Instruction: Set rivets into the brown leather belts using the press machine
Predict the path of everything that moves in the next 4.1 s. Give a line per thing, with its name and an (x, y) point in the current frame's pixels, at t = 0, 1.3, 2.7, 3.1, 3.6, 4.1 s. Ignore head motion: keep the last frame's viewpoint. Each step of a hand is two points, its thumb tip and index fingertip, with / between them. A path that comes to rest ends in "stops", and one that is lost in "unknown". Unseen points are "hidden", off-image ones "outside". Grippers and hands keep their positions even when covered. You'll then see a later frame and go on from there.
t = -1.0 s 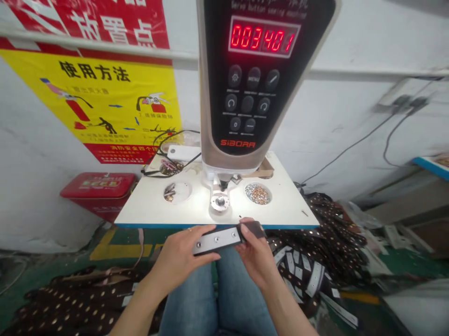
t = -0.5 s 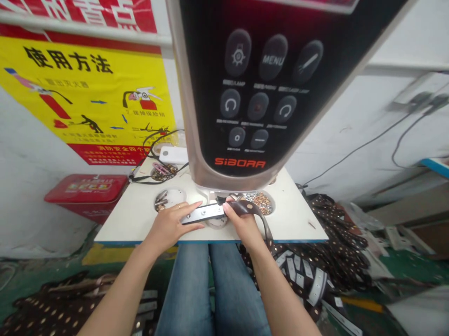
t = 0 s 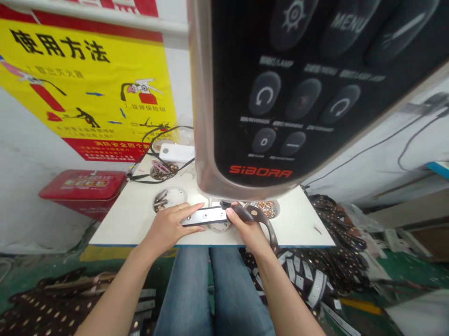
brown studded leather belt with white backing: (230, 215) (238, 218) (235, 216) (236, 215) (241, 214) (244, 234)
left hand: (203, 229)/(204, 203) (214, 235)/(209, 208) (217, 234)/(214, 207) (195, 210)/(201, 209) (206, 209)/(204, 208) (205, 215)/(213, 213)
right hand: (228, 208)/(229, 205) (234, 213)/(236, 213) (237, 212)/(242, 207) (232, 211)/(236, 210) (233, 208)/(237, 208) (242, 224)/(248, 223)

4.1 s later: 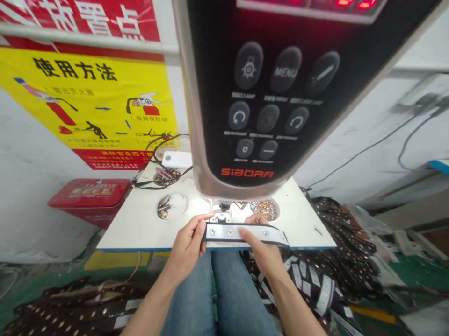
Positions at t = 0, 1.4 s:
brown studded leather belt with white backing: (244, 233) outside
left hand: (206, 215)/(214, 215) (140, 309)/(161, 300)
right hand: (242, 224)/(248, 223) outside

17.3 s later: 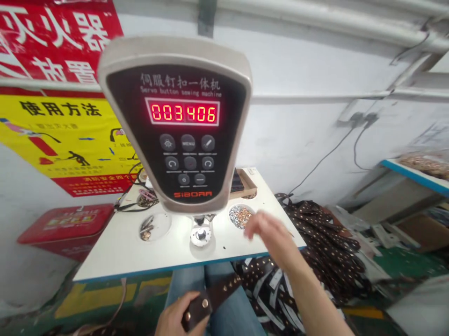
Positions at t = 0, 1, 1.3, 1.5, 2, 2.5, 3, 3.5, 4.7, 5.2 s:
brown studded leather belt with white backing: (216, 295) (212, 280) (199, 291) (203, 306) (209, 259) (213, 229) (218, 241) (216, 228) (216, 227) (216, 232)
left hand: (201, 310)/(204, 297) (190, 293)/(193, 312) (175, 285)/(175, 312) (176, 301)/(175, 328) (184, 288)/(183, 256) (190, 244)/(190, 227) (193, 258)/(190, 237) (194, 243)/(192, 222) (196, 240)/(196, 220) (181, 236)/(186, 226)
right hand: (250, 220)/(246, 229) (223, 264)/(233, 271) (239, 274)/(227, 274) (245, 287)/(242, 285) (216, 244)/(216, 249) (212, 223)/(211, 226) (207, 233)/(212, 235) (211, 224)/(214, 225) (210, 223)/(214, 222) (216, 228)/(220, 228)

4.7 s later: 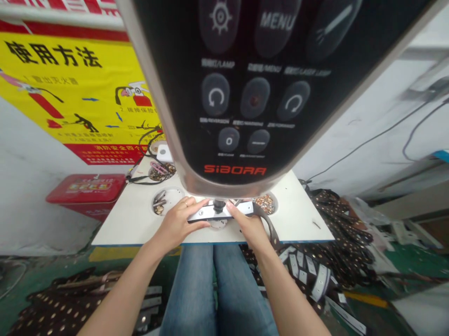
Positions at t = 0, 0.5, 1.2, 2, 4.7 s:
brown studded leather belt with white backing: (232, 209) (232, 215) (241, 220) (246, 214) hidden
left hand: (209, 221)/(209, 200) (194, 216)/(198, 205) (200, 220)/(200, 205) (214, 211)/(203, 202) unknown
right hand: (226, 205)/(229, 204) (233, 211)/(236, 211) (239, 216)/(244, 214) (243, 210)/(247, 208) unknown

